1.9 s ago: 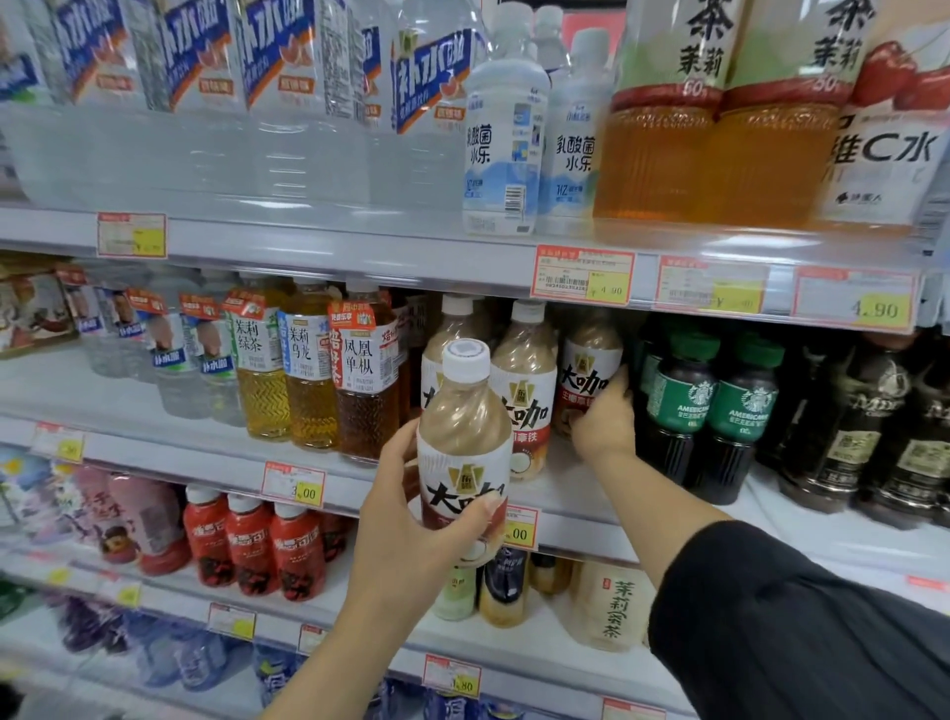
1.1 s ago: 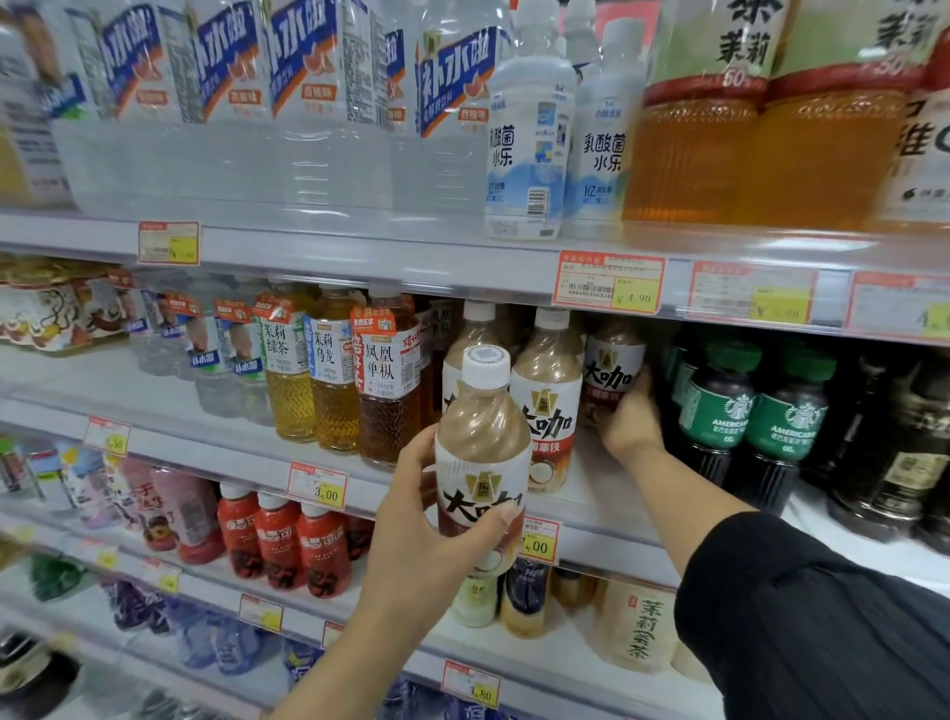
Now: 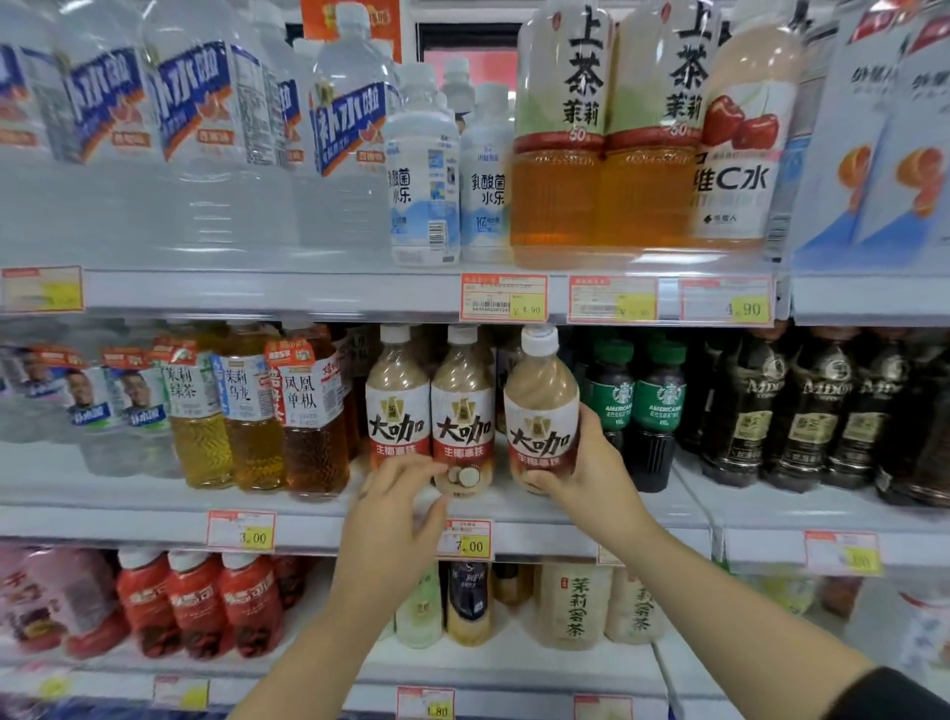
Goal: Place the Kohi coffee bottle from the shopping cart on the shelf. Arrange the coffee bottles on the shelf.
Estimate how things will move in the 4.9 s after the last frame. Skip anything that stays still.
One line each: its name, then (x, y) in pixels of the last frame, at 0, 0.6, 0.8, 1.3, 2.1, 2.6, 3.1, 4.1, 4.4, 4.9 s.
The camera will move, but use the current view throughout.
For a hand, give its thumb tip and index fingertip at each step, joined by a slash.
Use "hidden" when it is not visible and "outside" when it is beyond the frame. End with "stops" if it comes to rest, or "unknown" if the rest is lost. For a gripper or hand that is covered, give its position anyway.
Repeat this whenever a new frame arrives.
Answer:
beige Kohi coffee bottle with white cap: (542, 413) (525, 394) (526, 394) (524, 370) stops
beige Kohi coffee bottle with white cap: hidden hidden hidden hidden outside outside outside (578, 415) (567, 412) (560, 423)
left hand: (444, 499)/(447, 467) (420, 516)/(423, 490) (421, 518)/(423, 491) (397, 535)/(410, 508) outside outside outside (600, 459)/(555, 389) (589, 450)/(540, 397) (517, 446)/(471, 400)
right hand: (527, 474)/(554, 398) (508, 443)/(566, 395) (514, 439)/(563, 391) (508, 477)/(508, 427) outside outside outside (673, 499)/(654, 461) (660, 517)/(645, 495) (587, 479)/(583, 421)

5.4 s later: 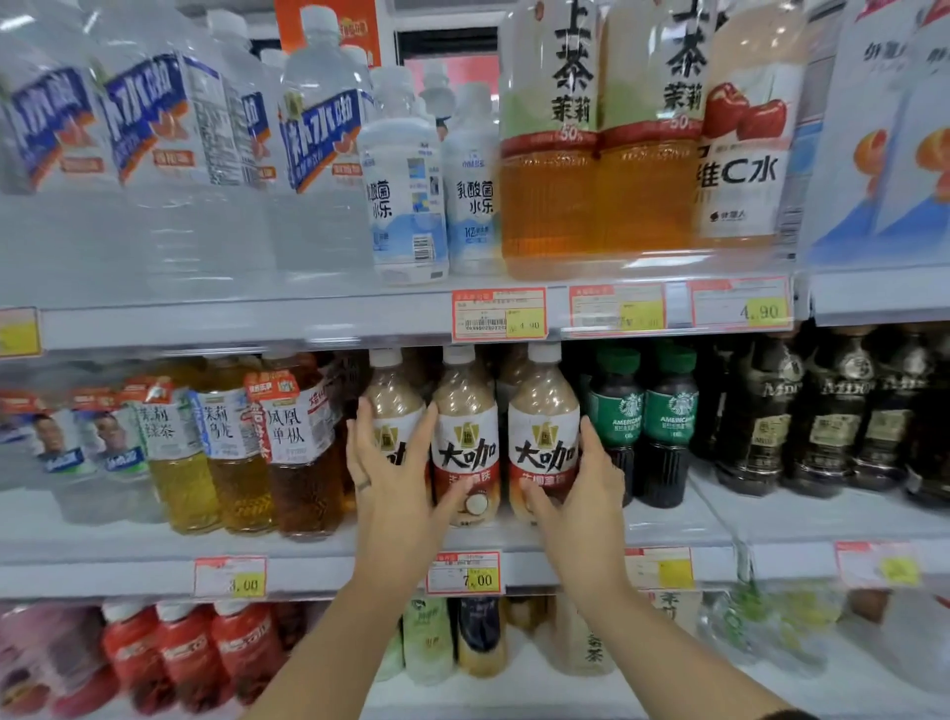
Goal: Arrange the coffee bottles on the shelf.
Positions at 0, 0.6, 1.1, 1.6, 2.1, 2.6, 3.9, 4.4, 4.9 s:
beige Kohi coffee bottle with white cap: (543, 435) (533, 432) (530, 434) (531, 433) (533, 413) (537, 411) (531, 434) stops
left hand: (470, 478)/(432, 403) (473, 479)/(433, 405) (486, 446)/(433, 386) (478, 441)/(425, 369) (416, 475)/(346, 408) (414, 479)/(354, 412) (634, 445)/(591, 384) (644, 448)/(592, 381) (832, 433)/(767, 357)
right hand: (523, 478)/(573, 412) (505, 474)/(559, 404) (515, 458)/(551, 386) (518, 463)/(509, 395) (466, 484)/(462, 393) (459, 480)/(456, 397) (655, 458)/(656, 402) (662, 461)/(672, 392) outside

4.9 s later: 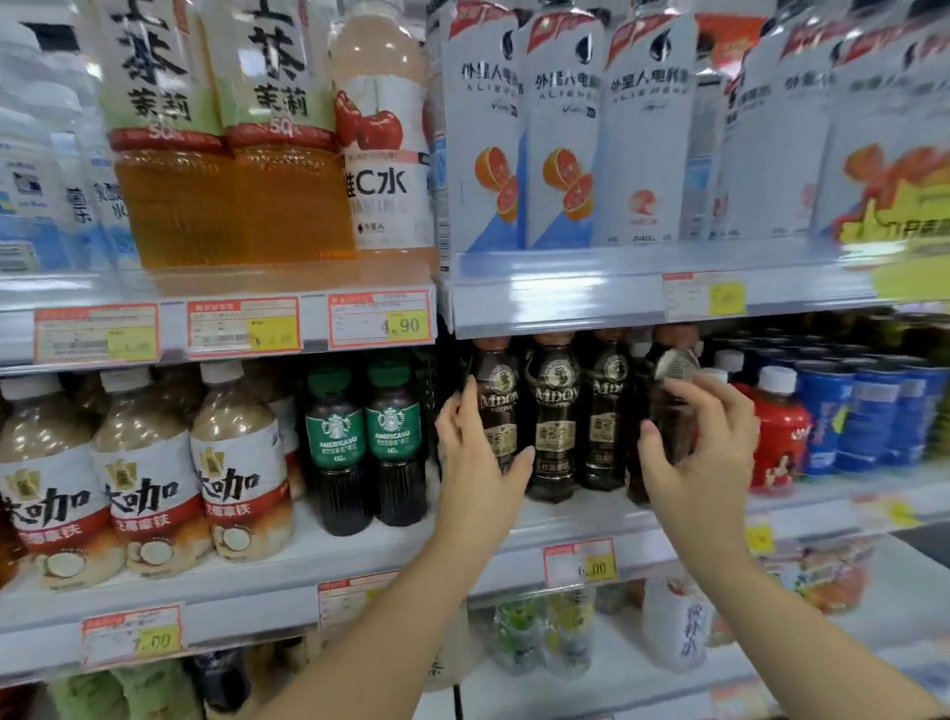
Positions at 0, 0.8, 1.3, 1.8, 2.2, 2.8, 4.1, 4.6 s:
dark MDOV coffee bottle with copper cap: (668, 416) (696, 423) (624, 436) (606, 478) (596, 483) (626, 470) (625, 470) (618, 483)
left hand: (530, 441)/(474, 369) (559, 487)/(568, 435) (641, 510)/(617, 421) (632, 497)/(605, 452) (622, 492)/(592, 449) (651, 480)/(612, 435) (657, 473)/(604, 430) (637, 485)/(601, 439)
right hand: (650, 418)/(665, 383) (660, 441)/(722, 385) (600, 479)/(649, 380) (614, 438)/(639, 384) (612, 432)/(618, 391) (603, 435)/(611, 393) (592, 433)/(576, 391) (587, 443)/(593, 387)

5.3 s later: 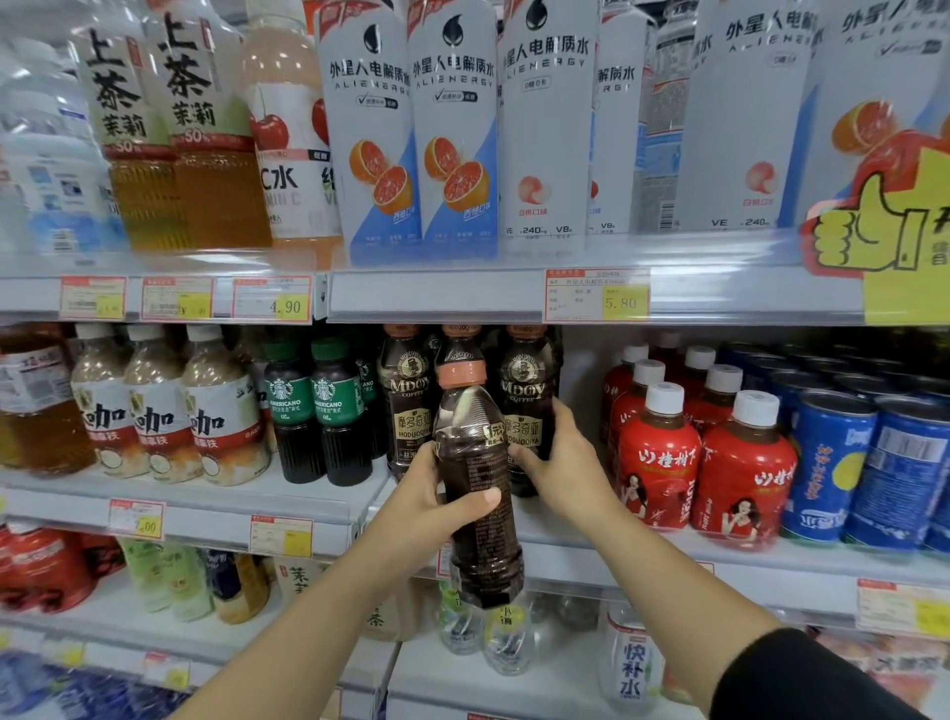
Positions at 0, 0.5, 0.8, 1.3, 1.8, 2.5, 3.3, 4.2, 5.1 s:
dark MDOV coffee bottle with copper cap: (478, 481) (591, 415) (597, 400) (578, 404) (586, 427) (583, 424) (583, 423) (580, 418) (578, 413)
left hand: (502, 492)/(484, 440) (601, 475)/(589, 380) (625, 475)/(570, 379) (587, 466)/(552, 388) (548, 454)/(553, 412) (516, 454)/(517, 368) (519, 449)/(520, 366) (456, 449)/(402, 363) (411, 442)/(393, 395)
right hand: (509, 443)/(542, 391) (559, 452)/(590, 360) (557, 425)/(586, 357) (536, 429)/(564, 355) (559, 413)/(603, 351) (567, 399)/(609, 332) (571, 405)/(604, 327) (569, 399)/(572, 335) (455, 442)/(496, 409)

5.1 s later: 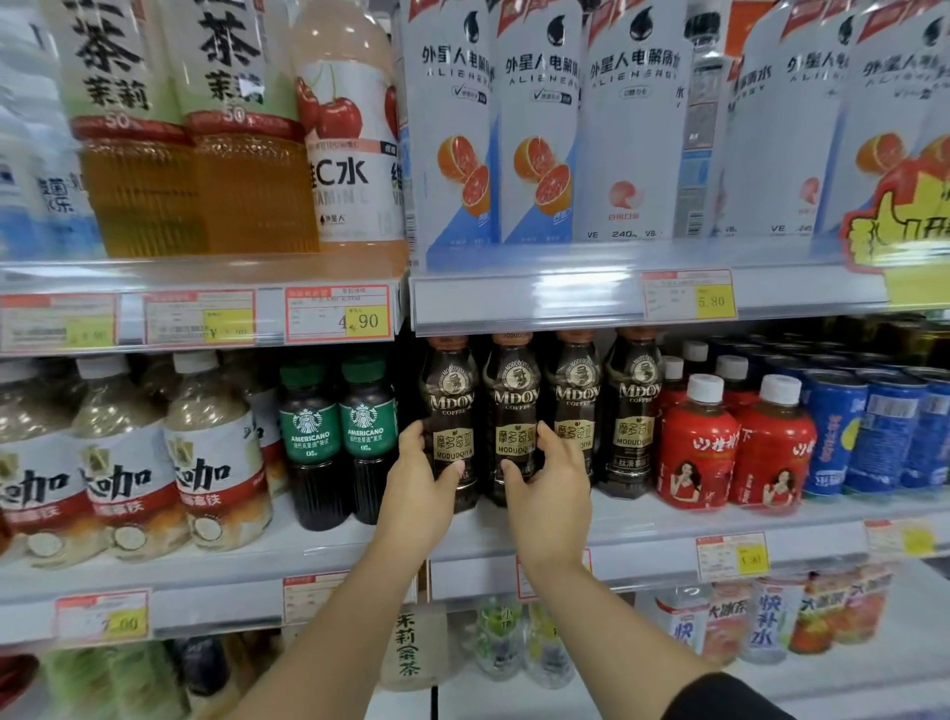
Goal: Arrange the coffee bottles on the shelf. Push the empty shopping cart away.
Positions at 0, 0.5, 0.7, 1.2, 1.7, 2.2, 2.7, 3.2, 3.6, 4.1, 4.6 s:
left hand: (456, 461)/(423, 414) (459, 459)/(427, 413) (464, 461)/(428, 412) (467, 506)/(452, 444) outside outside outside unknown
right hand: (510, 454)/(543, 415) (521, 449)/(555, 411) (575, 442)/(613, 412) (550, 505)/(547, 485) outside outside outside unknown

